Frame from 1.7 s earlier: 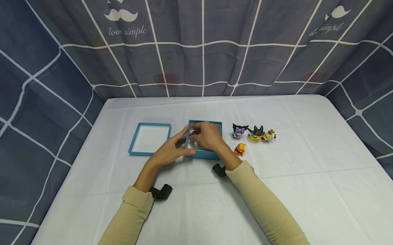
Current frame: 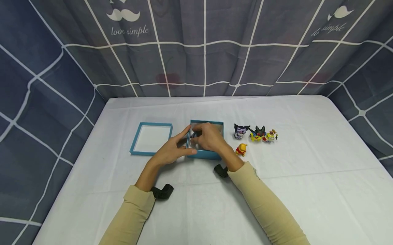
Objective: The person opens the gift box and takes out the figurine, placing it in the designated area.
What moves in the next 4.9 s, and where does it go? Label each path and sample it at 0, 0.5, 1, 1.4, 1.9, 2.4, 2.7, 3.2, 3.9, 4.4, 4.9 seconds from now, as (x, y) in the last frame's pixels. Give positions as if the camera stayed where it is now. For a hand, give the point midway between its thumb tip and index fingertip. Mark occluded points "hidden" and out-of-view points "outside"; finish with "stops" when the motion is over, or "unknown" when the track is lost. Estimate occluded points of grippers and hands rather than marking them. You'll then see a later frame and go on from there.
small blue figurine: (196, 134) (196, 134) (197, 133) (197, 133) (198, 133) (202, 135) (203, 138) (211, 143) (226, 148) (235, 153) (245, 156)
right hand: (189, 136) (189, 135) (190, 133) (191, 132) (193, 133) (198, 135) (199, 139) (207, 143) (222, 150) (232, 154) (242, 156)

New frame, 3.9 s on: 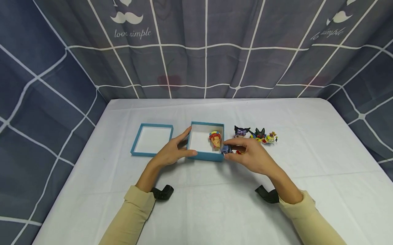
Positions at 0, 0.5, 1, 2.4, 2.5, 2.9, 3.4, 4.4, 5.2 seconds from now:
small blue figurine: (226, 150) (235, 154) (245, 157) (258, 152) stops
right hand: (222, 151) (232, 156) (242, 158) (255, 152) (255, 152) (254, 153) (254, 153) (254, 152) (245, 152)

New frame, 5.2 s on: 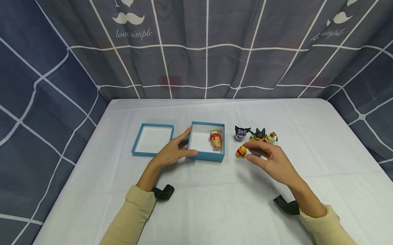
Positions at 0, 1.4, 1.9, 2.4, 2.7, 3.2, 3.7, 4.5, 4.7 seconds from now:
yellow-green alien figurine in red outfit: (216, 140) (216, 140) (215, 138) (214, 136) (213, 134) (206, 141) stops
right hand: (245, 152) (208, 132) (203, 132) (201, 133) stops

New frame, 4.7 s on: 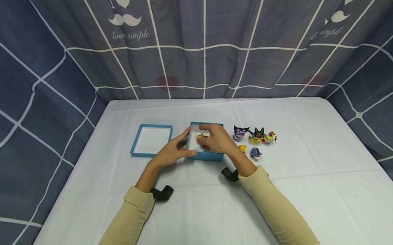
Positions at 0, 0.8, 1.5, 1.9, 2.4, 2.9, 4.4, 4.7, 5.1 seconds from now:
yellow-green alien figurine in red outfit: (202, 140) (204, 141) (204, 140) (204, 140) (203, 138) (202, 137) (205, 133) (212, 134) (219, 135)
right hand: (197, 134) (203, 138) (201, 141) (201, 143) (200, 140) (200, 138) (205, 135) (211, 136) (219, 138)

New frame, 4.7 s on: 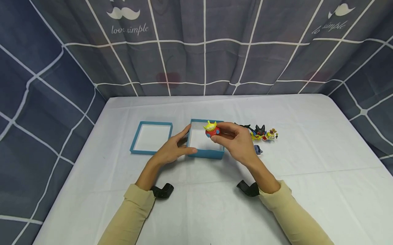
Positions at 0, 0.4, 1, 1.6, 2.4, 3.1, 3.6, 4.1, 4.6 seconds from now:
yellow-green alien figurine in red outfit: (212, 130) (219, 131) (237, 133) (251, 136) (271, 139) (274, 140) (273, 146) stops
right hand: (212, 132) (220, 134) (238, 137) (253, 139) (273, 144) (278, 144) (276, 149) stops

